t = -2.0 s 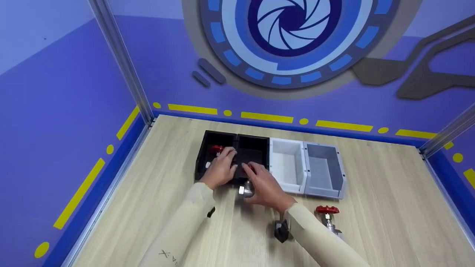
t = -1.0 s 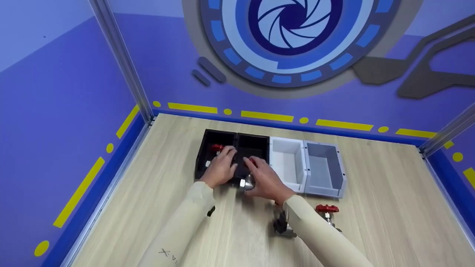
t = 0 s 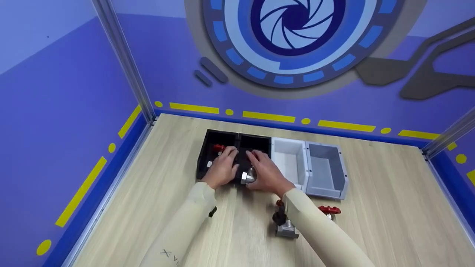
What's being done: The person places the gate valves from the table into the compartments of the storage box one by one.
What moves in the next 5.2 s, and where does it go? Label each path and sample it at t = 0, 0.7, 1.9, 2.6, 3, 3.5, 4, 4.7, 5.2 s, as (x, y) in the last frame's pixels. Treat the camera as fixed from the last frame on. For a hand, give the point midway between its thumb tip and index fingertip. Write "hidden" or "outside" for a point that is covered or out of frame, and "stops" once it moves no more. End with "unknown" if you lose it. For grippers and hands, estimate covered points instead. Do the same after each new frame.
metal gate valve with red handwheel: (251, 174) (251, 171) (252, 164) (253, 164) (252, 163) (252, 164) stops

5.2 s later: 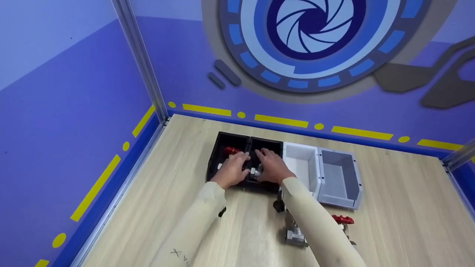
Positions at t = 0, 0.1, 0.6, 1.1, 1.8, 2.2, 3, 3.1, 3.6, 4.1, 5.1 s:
left hand: (253, 165) (252, 165) (252, 165) (252, 165) (252, 165) (252, 165) (251, 165) (252, 165) (253, 166) (256, 166) (279, 169)
right hand: (259, 167) (258, 166) (257, 167) (257, 166) (256, 165) (255, 165) (260, 164) (261, 165) (270, 167) (279, 171) (291, 185)

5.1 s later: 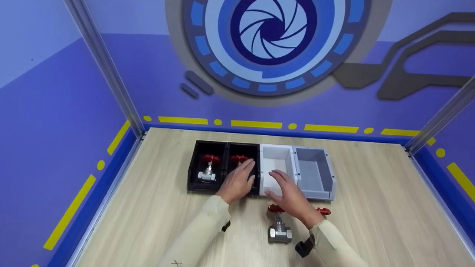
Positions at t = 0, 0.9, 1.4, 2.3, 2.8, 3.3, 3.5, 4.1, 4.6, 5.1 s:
left hand: (257, 171) (265, 173) stops
right hand: (269, 184) (277, 200) (276, 216) (276, 223) (275, 225) (276, 224) (276, 223) (276, 223) (276, 221) (276, 218)

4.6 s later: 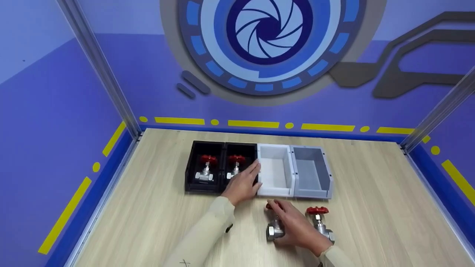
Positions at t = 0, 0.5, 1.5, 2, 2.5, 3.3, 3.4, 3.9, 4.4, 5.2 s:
metal gate valve with red handwheel: (276, 223) (277, 220) (279, 208) (278, 201) (278, 197) (276, 191) (275, 191) (273, 185) (274, 182) (273, 177)
right hand: (274, 221) (274, 218) (275, 207) (274, 201) (274, 197) (273, 192) (273, 191) (272, 186) (272, 182) (271, 177)

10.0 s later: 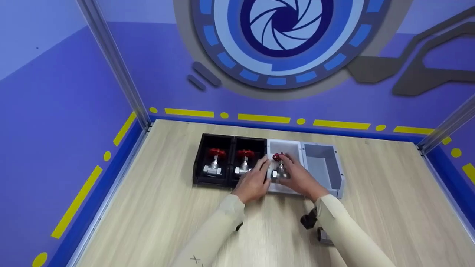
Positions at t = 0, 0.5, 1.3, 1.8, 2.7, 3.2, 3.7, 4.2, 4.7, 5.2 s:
metal gate valve with red handwheel: (322, 233) (322, 233) (322, 233) (322, 233) (330, 227) (329, 227) (329, 226) (329, 225) (329, 223) (331, 217)
left hand: (272, 172) (272, 172) (284, 174) (299, 176) (310, 179) stops
right hand: (280, 170) (291, 175) (316, 195) (321, 213) (328, 227) (327, 226) (327, 225) (326, 224) (328, 222) (329, 216)

